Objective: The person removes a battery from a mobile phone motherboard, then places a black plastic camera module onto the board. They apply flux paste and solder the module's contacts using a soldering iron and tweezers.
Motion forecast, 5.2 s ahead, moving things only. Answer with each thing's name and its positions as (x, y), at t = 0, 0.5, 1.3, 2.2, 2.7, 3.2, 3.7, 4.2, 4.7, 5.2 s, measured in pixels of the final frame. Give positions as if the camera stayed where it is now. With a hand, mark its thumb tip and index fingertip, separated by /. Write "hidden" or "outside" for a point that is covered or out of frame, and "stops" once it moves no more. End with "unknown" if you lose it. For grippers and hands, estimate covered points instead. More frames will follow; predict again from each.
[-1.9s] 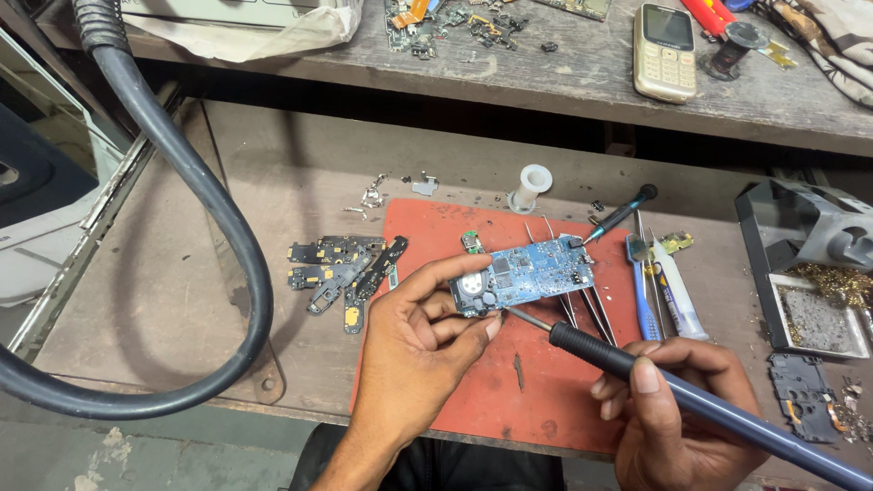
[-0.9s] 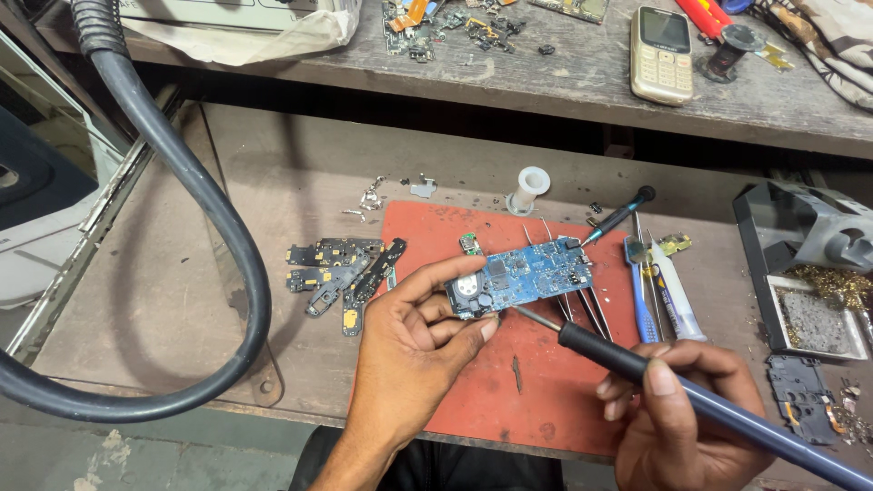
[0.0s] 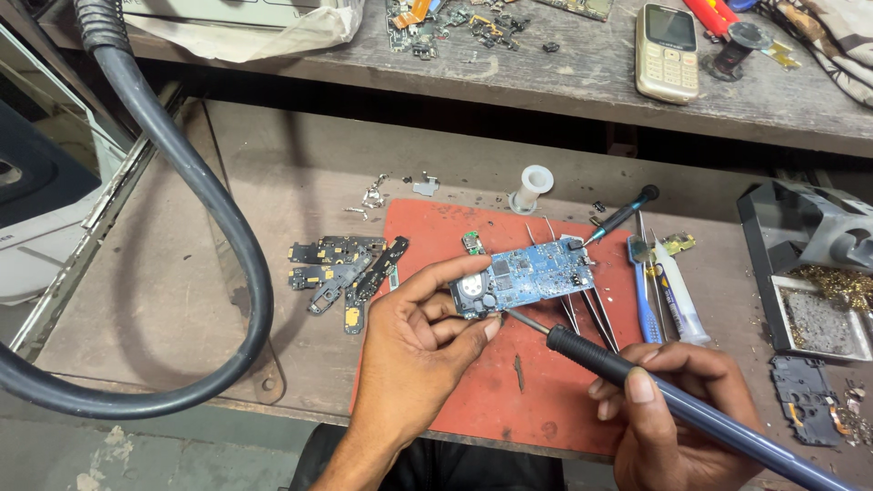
blue phone motherboard: (524, 277) (524, 277) (523, 275) (517, 270) (513, 262) (517, 271) (529, 274) (530, 276) (530, 280) (527, 283)
dark blue soldering iron: (670, 397) (699, 390) (761, 356) (753, 360) stops
long metal tweezers: (597, 311) (597, 311) (597, 311) (597, 311) (608, 315) (616, 371) (574, 367) (571, 368) (569, 369) (561, 369)
right hand: (639, 369)/(650, 367) (684, 363)/(687, 361) (800, 378)/(723, 330) (628, 349)/(639, 319) (611, 335)/(621, 308) (602, 372)/(609, 348) (550, 364)/(554, 337) (548, 367)/(552, 342) (549, 362)/(552, 349) (539, 360)/(550, 351)

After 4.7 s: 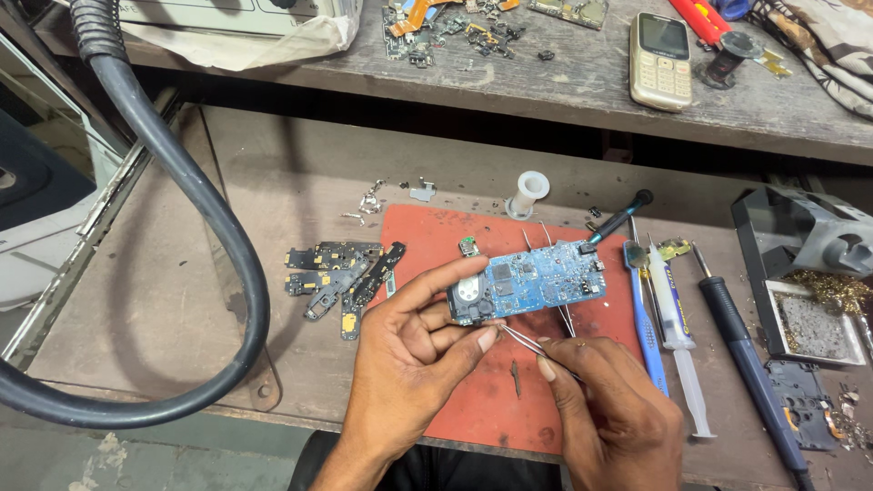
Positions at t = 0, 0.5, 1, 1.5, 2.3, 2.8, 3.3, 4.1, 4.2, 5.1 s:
blue phone motherboard: (528, 281) (525, 284) (515, 288) (513, 287) (512, 283) (514, 289) (504, 268) (510, 267) (511, 268) (512, 281)
long metal tweezers: (566, 370) (559, 370) (522, 349) (521, 348) (542, 363) (566, 366) (551, 377) (537, 356) (537, 356) (507, 334)
left hand: (493, 337)/(483, 259) (491, 334)/(478, 259) (490, 333)/(475, 264) (488, 328)/(473, 267) (488, 327)/(472, 265) (485, 335)/(473, 270) (478, 321)/(459, 257) (483, 319)/(465, 253) (483, 321)/(465, 255) (487, 327)/(472, 262)
right hand: (547, 363)/(549, 349) (536, 361)/(547, 351) (525, 360)/(532, 356) (526, 359)/(531, 361) (525, 356)/(534, 355) (544, 350)/(553, 349) (521, 364)/(533, 335) (515, 342)/(515, 310) (515, 342)/(512, 311) (515, 342)/(518, 319)

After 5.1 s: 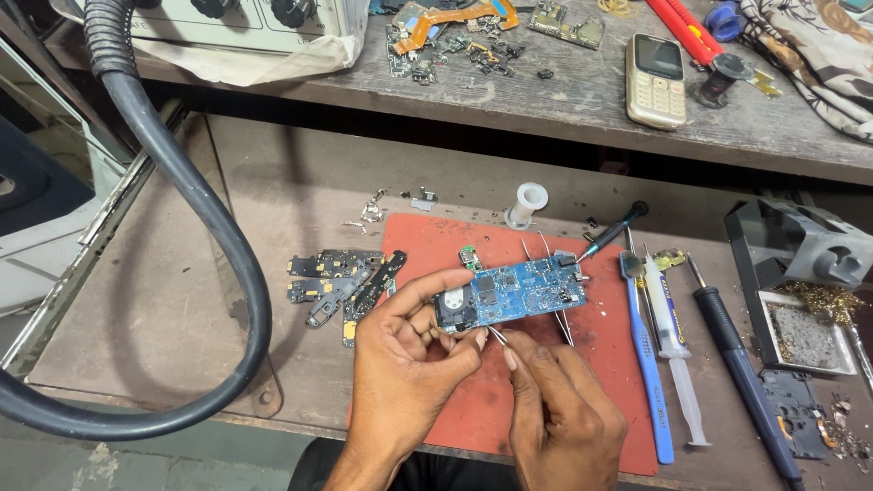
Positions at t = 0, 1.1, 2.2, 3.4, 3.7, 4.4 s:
blue phone motherboard: (510, 293) (507, 282) stops
long metal tweezers: (506, 345) (510, 341) (510, 341) (574, 386) (579, 390) (573, 375)
right hand: (513, 353)/(516, 330) (512, 352)/(513, 318) (512, 352)/(509, 319) (533, 360)/(533, 349) (534, 359)/(541, 356) (523, 349)/(523, 317)

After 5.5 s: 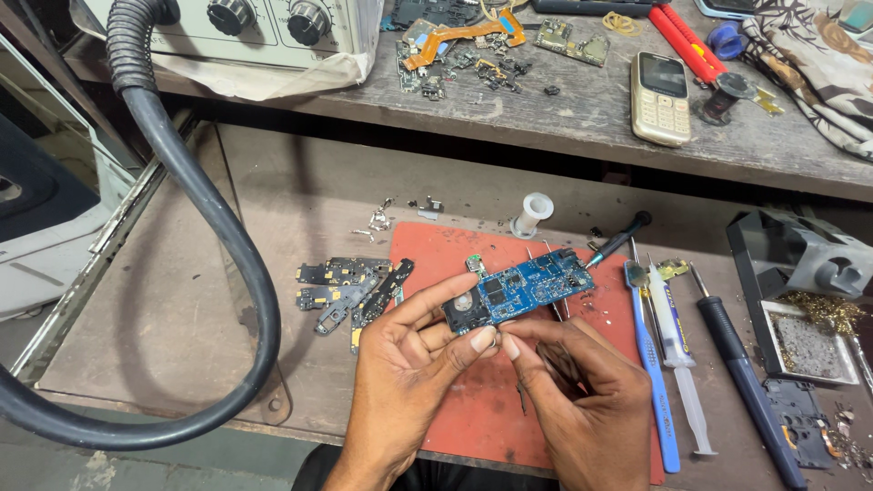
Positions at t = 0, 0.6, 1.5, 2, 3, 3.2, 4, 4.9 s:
long metal tweezers: (565, 371) (568, 367) (573, 371) (574, 368) (623, 374) (647, 353) (561, 370) (566, 396)
right hand: (511, 348)/(508, 330) (520, 345)/(517, 331) (523, 348)/(519, 328) (525, 346)/(518, 334) (573, 335)/(579, 337) (599, 336)/(614, 325) (548, 373)/(563, 339) (670, 365)/(697, 343)

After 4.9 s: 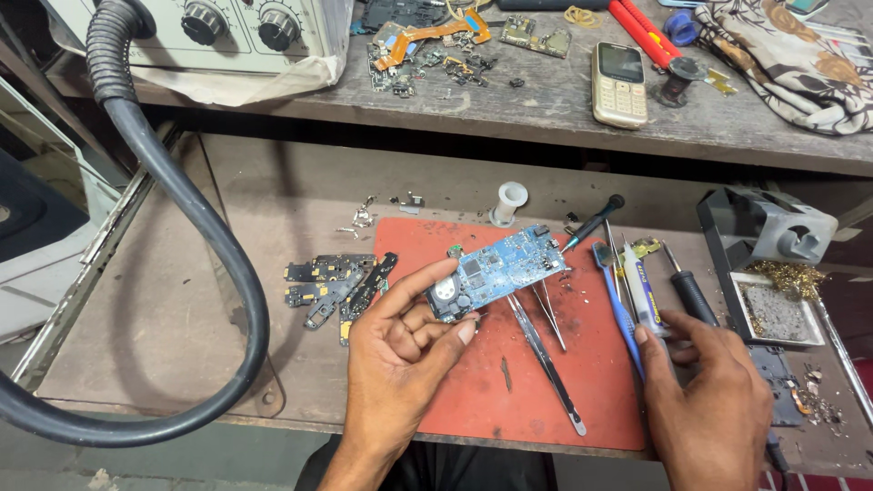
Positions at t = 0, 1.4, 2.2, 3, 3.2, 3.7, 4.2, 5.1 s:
blue phone motherboard: (496, 271) (486, 272) (500, 288) (503, 292) (503, 293) (503, 292) (505, 294) (500, 288)
flux paste syringe: (648, 321) (632, 349) (615, 355) (613, 355) (614, 355) (612, 356) (612, 357) (620, 355)
left hand: (471, 331)/(452, 262) (462, 324)/(443, 261) (475, 338)/(460, 271) (474, 340)/(462, 273) (475, 342)/(462, 274) (474, 342)/(462, 275) (476, 343)/(463, 276) (471, 338)/(458, 270)
right hand: (647, 337)/(671, 315) (682, 372)/(723, 326) (648, 372)/(697, 330) (647, 372)/(690, 332) (647, 372)/(691, 332) (647, 372)/(689, 332) (645, 372)/(687, 332) (652, 373)/(697, 340)

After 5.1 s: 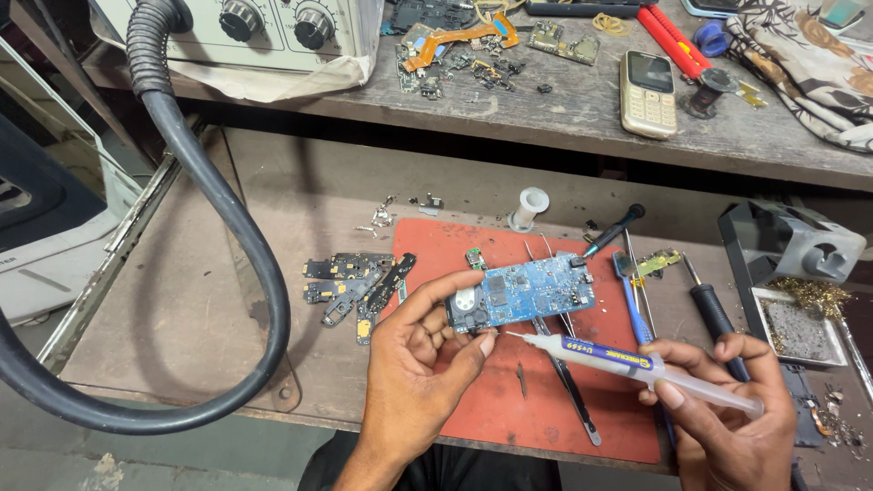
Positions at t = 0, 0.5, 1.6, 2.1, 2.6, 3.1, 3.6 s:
blue phone motherboard: (520, 293) (517, 288) (515, 283) (517, 283) (514, 279) (508, 277) (496, 269)
dark blue soldering iron: (738, 368) hidden (744, 368) (743, 366) (765, 360) (833, 384) (854, 369)
flux paste syringe: (636, 364) (733, 344) (675, 349) stops
left hand: (489, 342)/(478, 274) (491, 341)/(471, 270) (490, 338)/(474, 270) (489, 339)/(474, 269) (487, 339)/(469, 268) (483, 332)/(466, 264) (472, 325)/(453, 261)
right hand: (669, 384)/(716, 351) (729, 363)/(759, 353) (738, 376)/(756, 355) (727, 366)/(754, 357) (750, 365)/(783, 363) (819, 361)/(825, 358) (852, 387)/(829, 381)

